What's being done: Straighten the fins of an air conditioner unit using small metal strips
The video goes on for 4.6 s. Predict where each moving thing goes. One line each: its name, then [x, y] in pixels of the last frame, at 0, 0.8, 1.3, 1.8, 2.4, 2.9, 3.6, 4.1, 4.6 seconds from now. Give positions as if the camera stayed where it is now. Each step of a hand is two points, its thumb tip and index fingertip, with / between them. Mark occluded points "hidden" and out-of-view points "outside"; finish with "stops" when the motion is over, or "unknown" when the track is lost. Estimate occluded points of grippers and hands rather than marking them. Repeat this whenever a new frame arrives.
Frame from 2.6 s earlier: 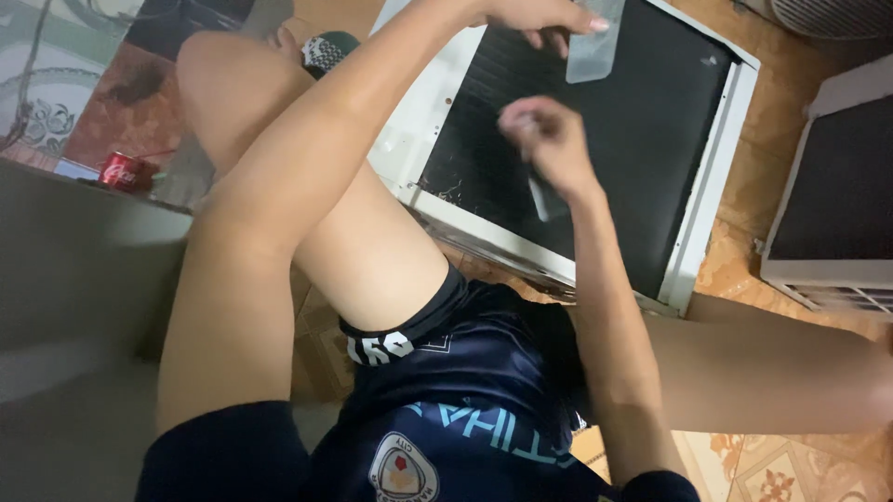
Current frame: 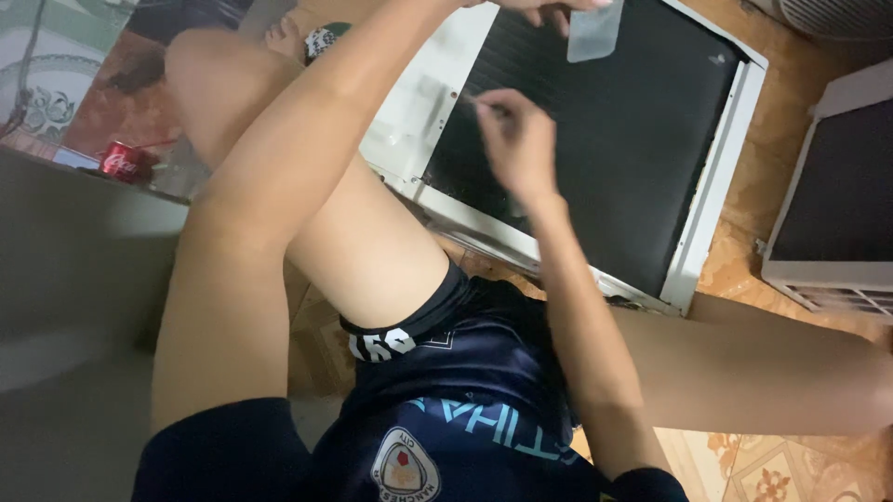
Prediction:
stepped grey metal strip: hidden hidden [573, 97] [603, 101] [606, 105] [608, 110] [610, 110] [611, 111] [600, 110]
metal strip with white end: [515, 204] hidden hidden hidden hidden hidden hidden hidden [576, 238]
right hand: [480, 115]/[479, 106] [478, 135]/[476, 150] [544, 143]/[530, 157] [571, 132]/[558, 147] [574, 134]/[559, 144] [577, 137]/[562, 146] [580, 138]/[562, 149] [581, 137]/[564, 149] [571, 145]/[556, 157]

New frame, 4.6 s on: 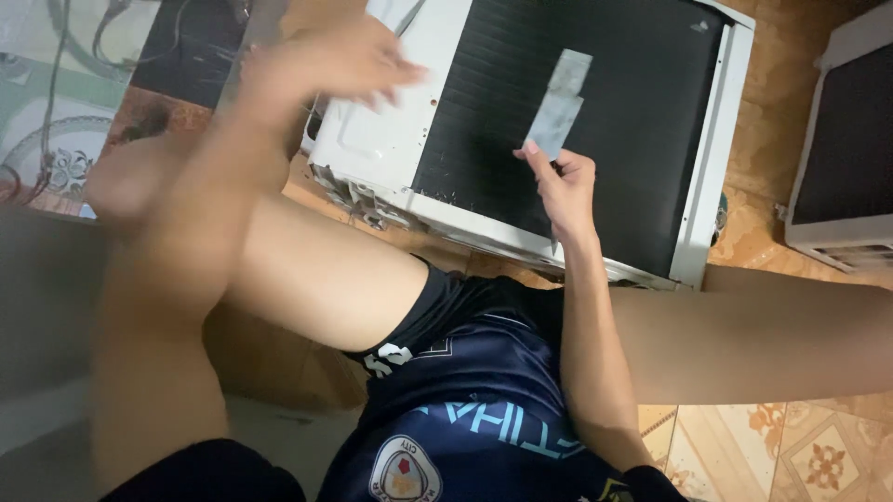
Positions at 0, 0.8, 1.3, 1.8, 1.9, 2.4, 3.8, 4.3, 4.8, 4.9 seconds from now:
stepped grey metal strip: [558, 105] [445, 124] [434, 117] [424, 116] [421, 114] [414, 106] [415, 96] [412, 90] [427, 32] [432, 12]
metal strip with white end: [554, 240] [554, 202] [532, 180] [497, 196] [488, 198] [472, 197] [464, 197] [478, 167] [537, 120] [544, 108]
left hand: [425, 88]/[410, 80] [431, 140]/[429, 121] [419, 134]/[436, 89] [407, 119]/[421, 92] [403, 117]/[413, 90] [398, 107]/[408, 81] [397, 92]/[407, 64] [402, 89]/[408, 58] [406, 29]/[398, 8] [420, 26]/[409, 6]
right hand: [533, 145]/[521, 159] [576, 143]/[566, 123] [578, 142]/[574, 139] [529, 187]/[535, 180] [518, 193]/[526, 191] [504, 189]/[505, 187] [496, 187]/[495, 183] [521, 163]/[522, 152] [578, 149]/[578, 134] [561, 152]/[565, 133]

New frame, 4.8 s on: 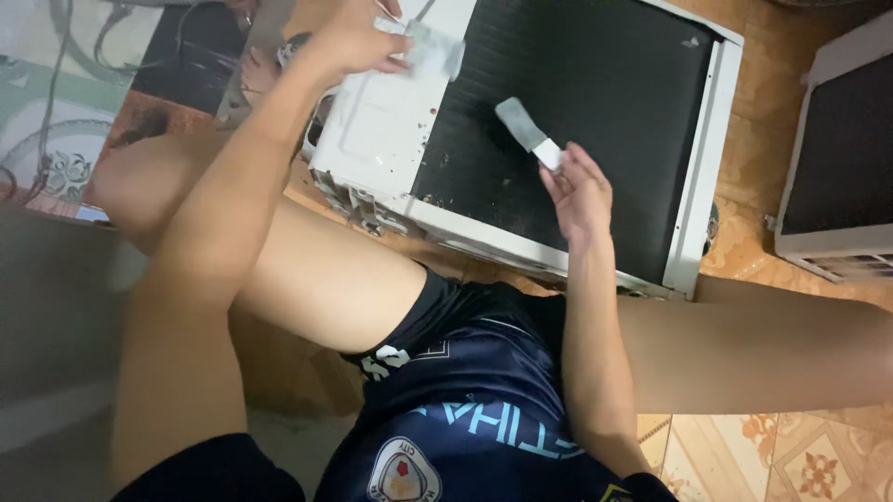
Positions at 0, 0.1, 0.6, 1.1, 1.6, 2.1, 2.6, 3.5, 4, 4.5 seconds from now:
stepped grey metal strip: [423, 49] [427, 30] [518, 145] [596, 142] stops
metal strip with white end: [529, 132] [536, 122] [546, 97] [629, 110] [631, 127] stops
metal tweezers: [424, 10] [424, 10] [424, 10] [421, 9] [610, 91] [695, 159] [620, 194] [537, 206] [534, 201] [517, 200]
left hand: [403, 47]/[396, 27] [416, 44]/[406, 25] [509, 133]/[514, 116] [406, 47]/[382, 31] [516, 94]/[508, 96] [560, 80]/[525, 78] [514, 23]/[497, 7] [504, 21]/[484, 4] [494, 4]/[466, 0] [491, 0]/outside
right hand: [569, 161]/[569, 146] [553, 164]/[556, 145] [537, 148]/[542, 135] [616, 136]/[631, 137] [590, 127]/[585, 129] [649, 141]/[624, 152] [592, 182]/[592, 171] [532, 205]/[537, 201] [529, 209]/[535, 192] [516, 206]/[526, 189]

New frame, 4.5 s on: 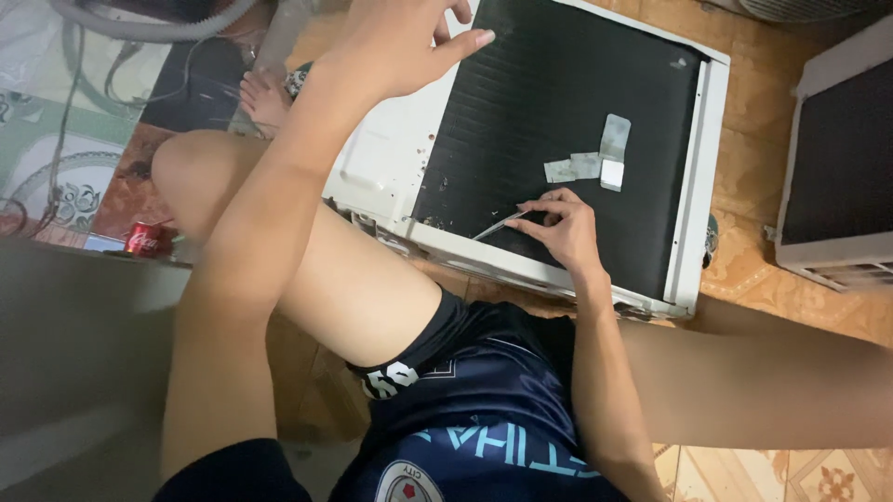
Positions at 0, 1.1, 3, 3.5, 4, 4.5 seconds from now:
metal tweezers: [505, 222] [498, 217] [500, 234] [484, 225] [482, 223] [481, 216]
left hand: [481, 33]/[457, 23] [478, 29]/[434, 42] unknown
right hand: [511, 223]/[521, 207] [502, 221]/[516, 204] [501, 236]/[500, 232] [481, 228]/[481, 226] [483, 224]/[481, 220] [482, 216]/[481, 212]

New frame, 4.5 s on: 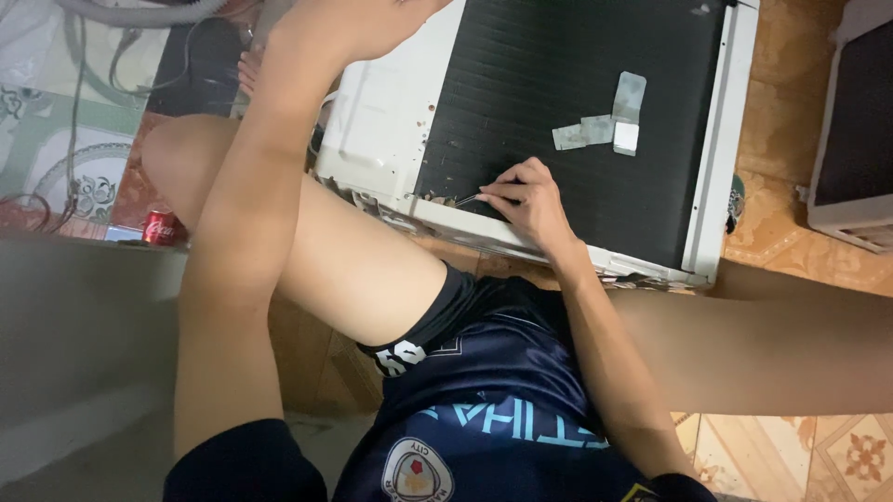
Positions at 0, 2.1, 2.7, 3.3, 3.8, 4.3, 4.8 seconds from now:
metal tweezers: [479, 198] [488, 203] [496, 174] [542, 159] [540, 159] [546, 154] [556, 143]
left hand: [384, 40]/[348, 47] [449, 39]/[420, 26] [465, 95]/[454, 52] [448, 191]/[460, 157] [430, 164]/[456, 162] outside [338, 19]/outside
right hand: [483, 195]/[483, 190] [506, 207]/[510, 199] [515, 184]/[519, 178] [556, 171]/[561, 167] [557, 171]/[560, 166] [562, 168]/[568, 165] [574, 160]/[578, 158]

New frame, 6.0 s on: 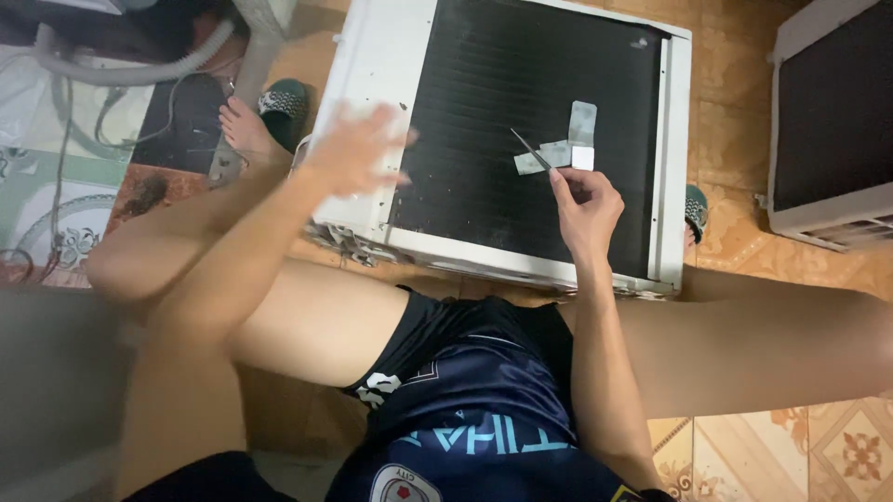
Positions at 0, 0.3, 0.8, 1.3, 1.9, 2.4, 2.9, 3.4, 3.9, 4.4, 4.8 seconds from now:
metal tweezers: [537, 155] [533, 155] [524, 163] [516, 171] [514, 173] [511, 172] [506, 173] [508, 173] [508, 168] [506, 170] [503, 173]
left hand: [397, 172]/[407, 127] [364, 109]/[351, 70] [317, 90]/[270, 95] [454, 211]/[471, 159] [431, 250]/[451, 210] [415, 215]/[411, 168] [396, 187]/[396, 147] [384, 196]/[386, 188] [437, 210]/[439, 156] [387, 164]/[390, 118] [386, 142]/[366, 107]
right hand: [554, 174]/[559, 174] [553, 177]/[556, 175] [538, 183]/[543, 181] [532, 183]/[534, 182] [532, 184]/[534, 185] [528, 185]/[530, 184] stops

